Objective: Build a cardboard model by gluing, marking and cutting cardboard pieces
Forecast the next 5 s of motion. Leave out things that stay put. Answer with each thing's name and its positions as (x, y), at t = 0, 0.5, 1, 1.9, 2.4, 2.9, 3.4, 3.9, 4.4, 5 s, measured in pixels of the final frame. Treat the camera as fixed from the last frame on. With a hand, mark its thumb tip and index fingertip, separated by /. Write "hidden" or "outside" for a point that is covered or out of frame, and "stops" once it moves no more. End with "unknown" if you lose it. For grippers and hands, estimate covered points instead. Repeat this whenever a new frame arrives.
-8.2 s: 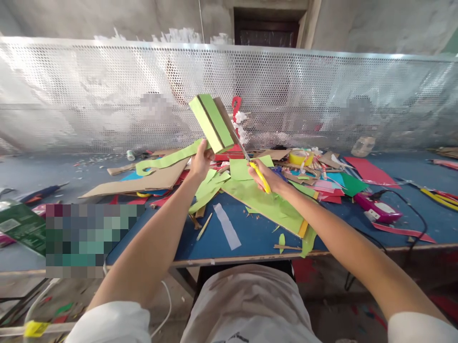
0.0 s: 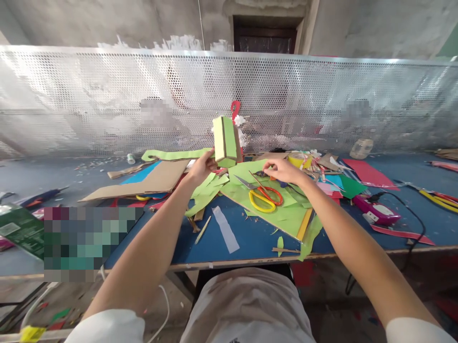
green cardboard model with hexagonal base and hooked stem: (222, 144) (240, 161) (249, 161) (251, 160) (247, 161) stops
right hand: (265, 171)/(264, 173) (254, 166)/(258, 166) (258, 166)/(258, 165) (264, 165)/(263, 160) (269, 162)/(267, 151) (258, 176)/(259, 149) (258, 175)/(255, 151) (256, 175)/(251, 154) (256, 171)/(250, 153) (252, 173)/(244, 155)

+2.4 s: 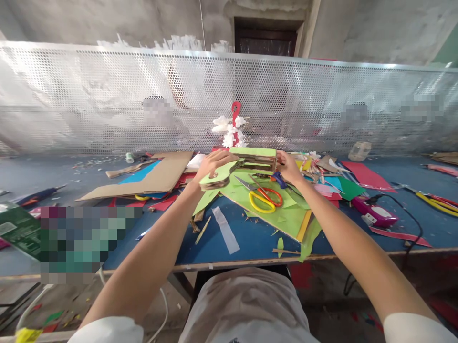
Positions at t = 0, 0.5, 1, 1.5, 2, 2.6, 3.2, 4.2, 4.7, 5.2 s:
left hand: (236, 169)/(238, 163) (232, 168)/(236, 163) (235, 171)/(239, 164) (234, 171)/(240, 166) (231, 168)/(238, 164) (234, 168)/(239, 166) (231, 163)/(229, 166) stops
right hand: (269, 163)/(267, 152) (259, 177)/(259, 150) (259, 176)/(256, 152) (256, 176)/(252, 155) (257, 172)/(250, 154) (253, 174)/(245, 156) (268, 165)/(263, 151) (261, 176)/(256, 155) (263, 175)/(258, 154) (270, 166)/(266, 151)

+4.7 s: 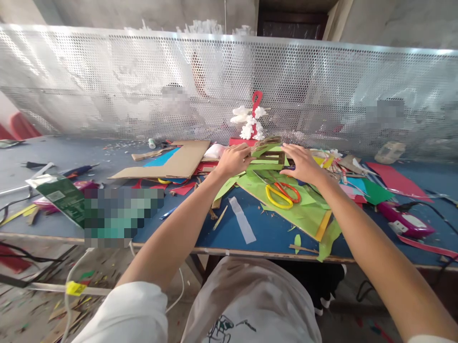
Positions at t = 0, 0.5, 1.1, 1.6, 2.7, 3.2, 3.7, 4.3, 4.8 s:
green cardboard model with hexagonal base and hooked stem: (266, 154) (263, 152) (265, 152) (266, 153) (266, 140) (265, 145) (270, 143) (277, 131) (285, 113)
left hand: (252, 157)/(247, 160) (250, 154)/(247, 157) (249, 153)/(251, 153) (251, 155)/(257, 155) (255, 152)/(261, 149) (255, 154)/(259, 152) (252, 158)/(262, 151) (254, 166)/(263, 162) (260, 171)/(268, 170)
right hand: (281, 169)/(278, 147) (289, 161)/(287, 145) (283, 163)/(280, 144) unknown

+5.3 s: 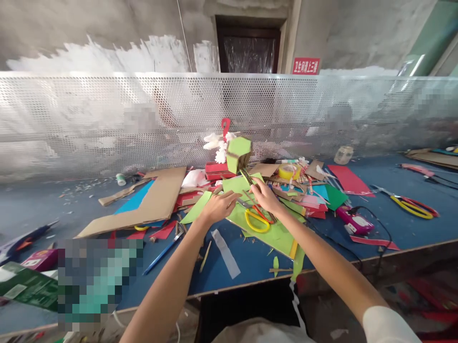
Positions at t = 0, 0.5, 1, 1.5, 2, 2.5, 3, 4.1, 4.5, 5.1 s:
green cardboard model with hexagonal base and hooked stem: (240, 158) (239, 175) (232, 181) stops
left hand: (235, 199)/(241, 197) (212, 183)/(215, 183) (177, 225)/(178, 213) (49, 340)/(71, 288) (64, 324)/(80, 295) (79, 306)/(89, 286) (50, 324)/(66, 300) (49, 329)/(69, 310) (69, 313)/(83, 295) (80, 302)/(85, 281)
right hand: (250, 184)/(248, 178) (261, 188)/(257, 175) (261, 188)/(257, 177) stops

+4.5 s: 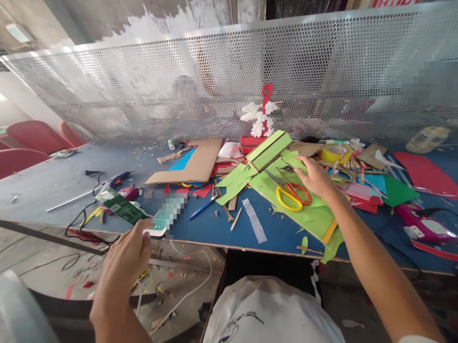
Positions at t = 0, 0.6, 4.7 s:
left hand: (144, 232)/(150, 223) (149, 227)/(151, 215) (163, 212)/(172, 198)

